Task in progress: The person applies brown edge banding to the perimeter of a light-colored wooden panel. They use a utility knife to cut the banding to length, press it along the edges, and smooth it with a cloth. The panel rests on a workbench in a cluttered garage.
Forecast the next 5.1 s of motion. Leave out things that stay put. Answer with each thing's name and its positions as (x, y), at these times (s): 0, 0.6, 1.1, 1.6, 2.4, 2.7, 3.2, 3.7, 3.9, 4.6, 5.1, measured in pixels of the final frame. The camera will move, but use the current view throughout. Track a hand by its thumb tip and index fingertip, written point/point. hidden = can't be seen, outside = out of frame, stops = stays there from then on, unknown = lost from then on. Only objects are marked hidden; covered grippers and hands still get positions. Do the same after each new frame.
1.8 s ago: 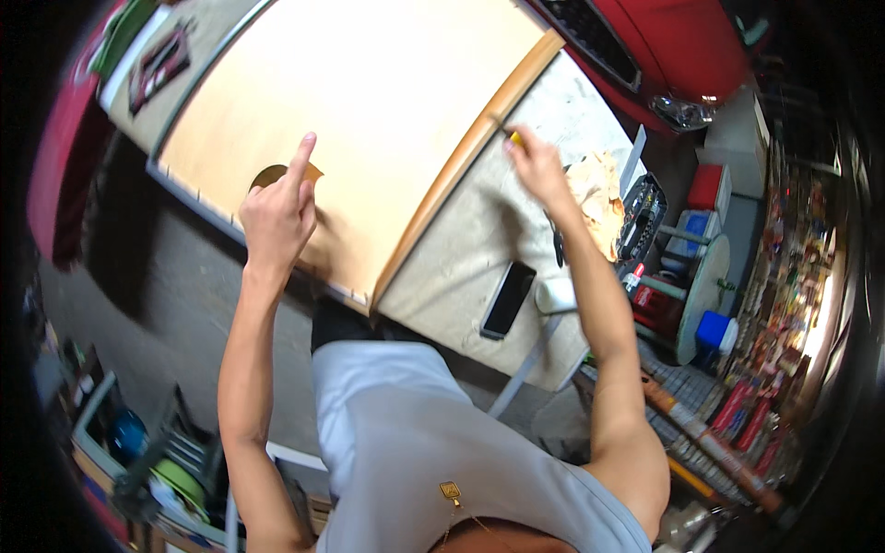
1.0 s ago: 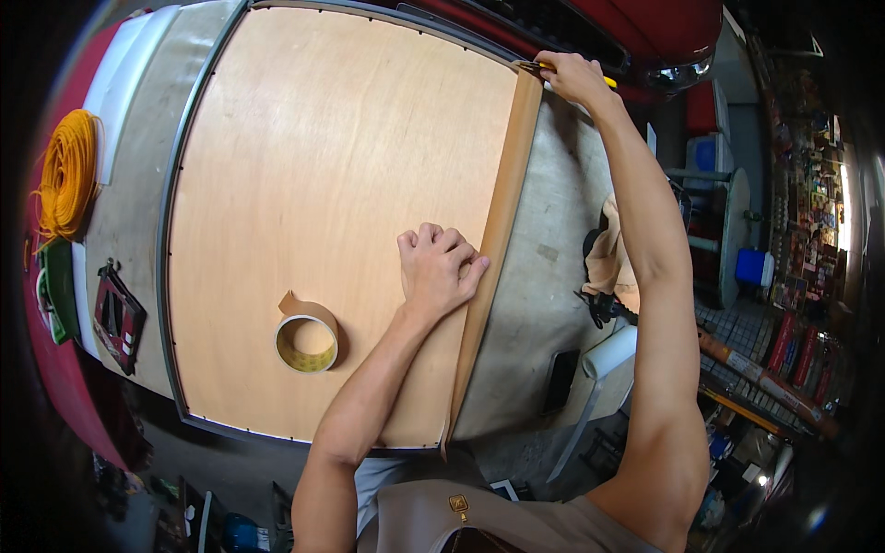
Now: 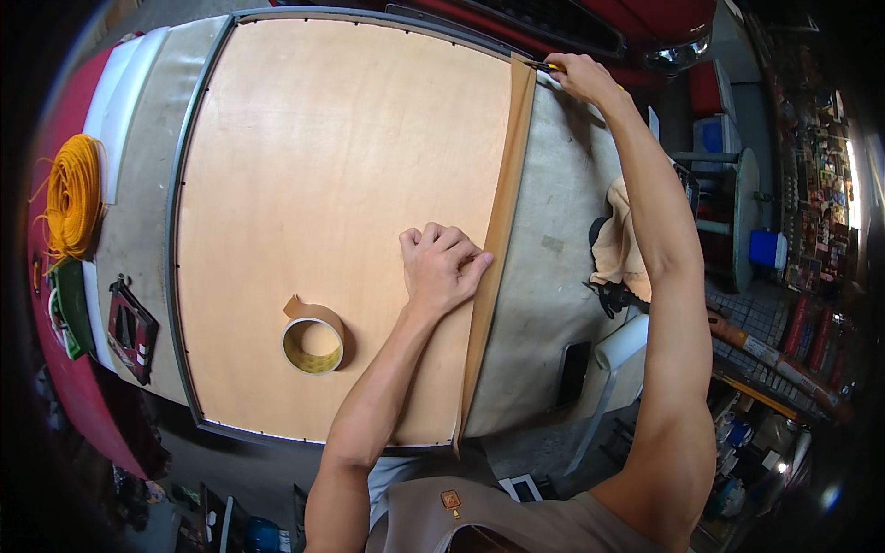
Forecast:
yellow utility knife: (581, 75) (587, 163) stops
peach cloth: (618, 243) (620, 233) (582, 277) (552, 261) (550, 128) (557, 168) (508, 350) (499, 400) (508, 404) (521, 404) (521, 404)
left hand: (488, 256)/(475, 259) (478, 252)/(467, 250) (471, 245)/(456, 243) (471, 240)/(463, 243) (473, 246)/(466, 248) (473, 242)/(465, 242) (475, 231)/(463, 223) (483, 235)/(468, 226) (493, 270)/(481, 261) (491, 291)/(483, 281) (474, 343)/(469, 331)
right hand: (559, 73)/(548, 61) (602, 197)/(635, 185) (529, 272)/(525, 252) (490, 256)/(488, 242) (518, 67)/(521, 57) (504, 179)/(502, 164) (467, 395)/(460, 384) (478, 435)/(476, 422) (503, 409)/(495, 390) (506, 214)/(494, 219) (513, 165)/(502, 170)

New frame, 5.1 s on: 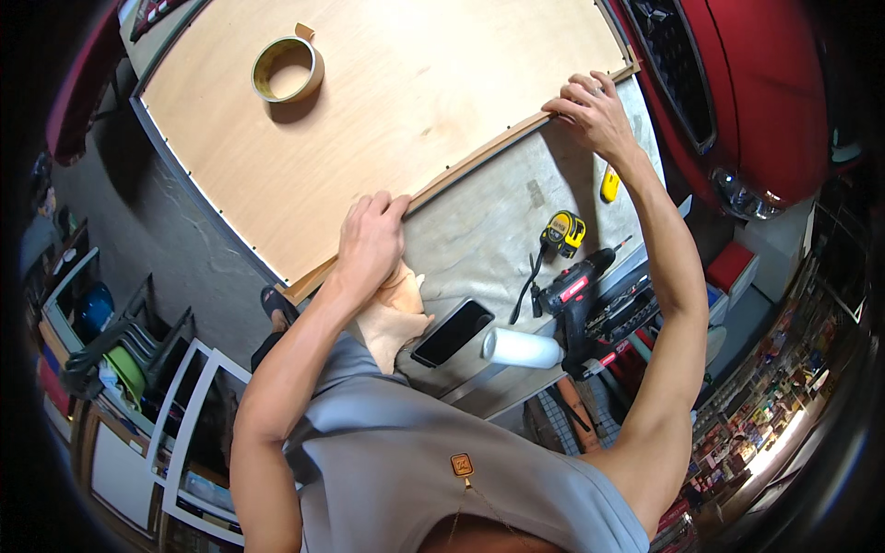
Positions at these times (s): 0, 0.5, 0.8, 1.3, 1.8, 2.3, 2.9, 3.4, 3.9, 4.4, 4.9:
peach cloth: (394, 315) (394, 315) (394, 315) (394, 315) (394, 315) (394, 315) (394, 315) (394, 315) (394, 315) (394, 315) (372, 283)
left hand: (400, 215)/(406, 201) (348, 247)/(355, 235) (327, 258)/(336, 248) (326, 271)/(334, 254) (318, 299)/(319, 270) (312, 304)/(303, 283) (460, 188)/(461, 160) (504, 150)/(501, 119) (561, 108)/(561, 96) (559, 90)/(557, 81) (608, 65)/(594, 42)
right hand: (559, 114)/(548, 106) (584, 106)/(571, 92) (611, 82)/(593, 73) (618, 75)/(607, 71) (619, 77)/(616, 70) (634, 81)/(625, 66) (627, 84)/(612, 73) (629, 81)/(612, 70) (629, 83)/(613, 70) (429, 256)/(445, 233) (352, 303)/(369, 270)

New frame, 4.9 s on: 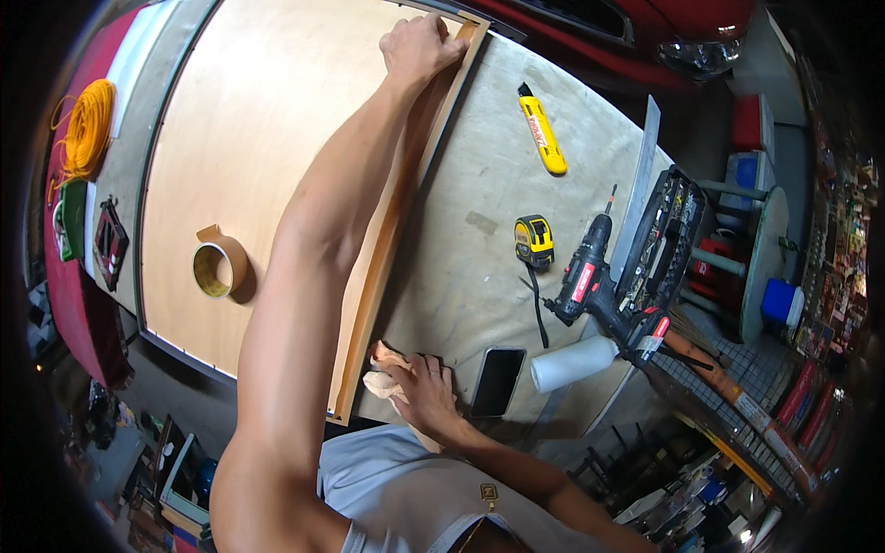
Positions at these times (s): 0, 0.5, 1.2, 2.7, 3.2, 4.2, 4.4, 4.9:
peach cloth: (394, 380) (432, 338) (427, 256) (488, 183) (527, 105) (389, 384) (377, 420) (399, 393)
left hand: (466, 43)/(439, 34) (449, 95)/(437, 64) (387, 282)/(373, 218) (347, 268)/(341, 235) (353, 274)/(351, 241) (359, 232)/(352, 202) (363, 226)/(361, 197) (354, 246)/(352, 224)
right hand: (395, 400)/(392, 368) (447, 333)/(454, 309) (409, 211)/(419, 197) (461, 107)/(466, 105) (499, 33)/(503, 33) (368, 371)/(374, 364) (352, 410)/(357, 404) (361, 381)/(367, 376)

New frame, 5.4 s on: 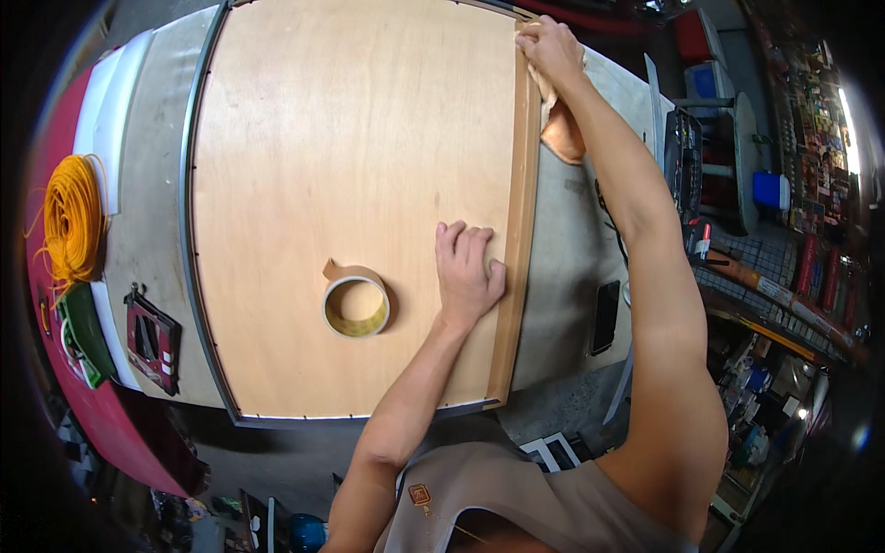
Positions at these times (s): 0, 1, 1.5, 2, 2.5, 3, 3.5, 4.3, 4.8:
peach cloth: (557, 104) (545, 285) (562, 316) (569, 312) stops
roll of brown tape: (357, 301) (357, 301) (357, 301) (353, 301) (175, 336) (124, 197) (165, 59) (149, 45) (160, 50)
left hand: (490, 261)/(489, 232) (495, 349)/(504, 291) (475, 373)/(486, 320) (340, 276)/(311, 268) (218, 278)/(221, 270) (200, 85)/(202, 84) (252, 4)/outside (266, 2)/outside (270, 3)/(273, 2)
right hand: (517, 38)/(522, 36) (506, 281)/(507, 275) (541, 293)/(548, 268) (359, 283)/(377, 264) (225, 347)/(245, 326) (157, 234)/(174, 218) (196, 74)/(209, 70) (194, 60)/(202, 57) (203, 65)/(208, 60)

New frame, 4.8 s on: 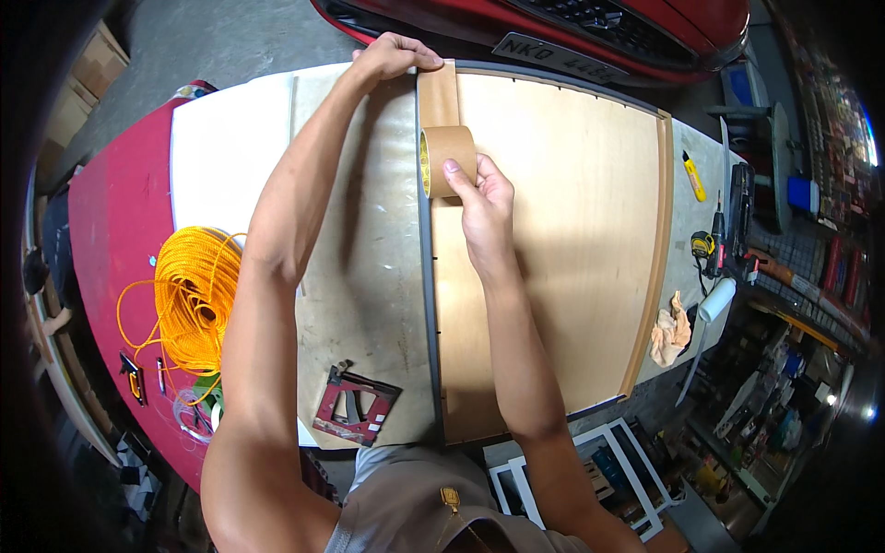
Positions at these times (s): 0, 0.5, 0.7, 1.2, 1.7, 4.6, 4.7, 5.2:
roll of brown tape: (448, 162) (455, 146) (447, 162) (444, 163) (449, 298) (451, 455) stops
left hand: (437, 63)/(433, 58) (440, 62)/(436, 59) (447, 61)/(431, 60) (470, 27)/(446, 39) (492, 49)/(449, 53) (496, 202)/(506, 155) (495, 292)/(508, 248) (458, 410)/(438, 387)
right hand: (447, 161)/(443, 153) (471, 143)/(459, 133) (453, 157)/(442, 147) (445, 165)/(444, 197) (440, 304)/(442, 300) (433, 455)/(437, 457) (434, 456)/(436, 456) (488, 478)/(471, 455)

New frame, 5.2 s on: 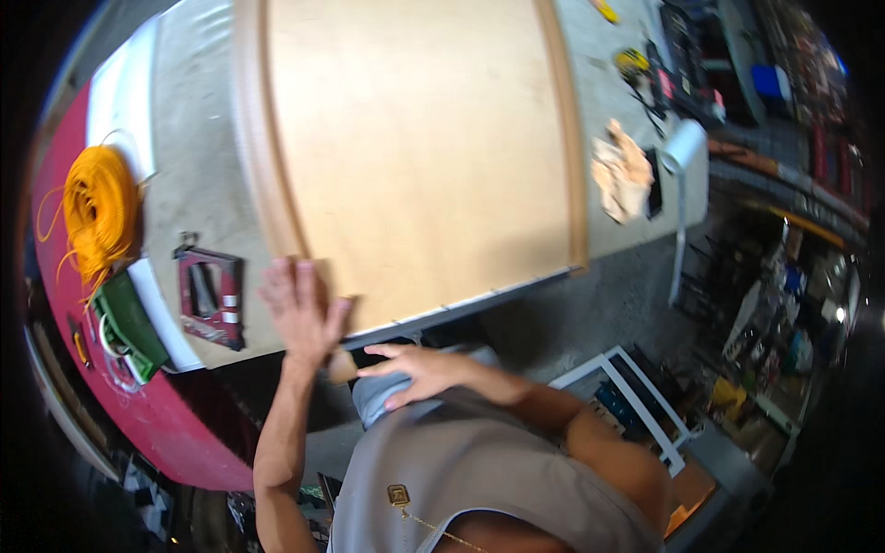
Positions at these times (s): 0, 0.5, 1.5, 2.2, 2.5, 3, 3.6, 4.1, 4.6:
yellow utility knife: (603, 8) (603, 8) (433, 175) (369, 307) (370, 307) (413, 300) (380, 298) stops
left hand: (341, 300)/(302, 264) (311, 344)/(298, 336) (329, 346)/(316, 339) (339, 349)/(321, 338) (339, 352)/(320, 340) (341, 354)/(321, 341) (341, 359)/(321, 341) stops
right hand: (396, 399)/(371, 366) (629, 68)/(633, 59) (442, 216)/(440, 205) (390, 330)/(346, 336) (394, 332)/(348, 339) (430, 331)/(384, 332) (399, 327)/(354, 332) stops

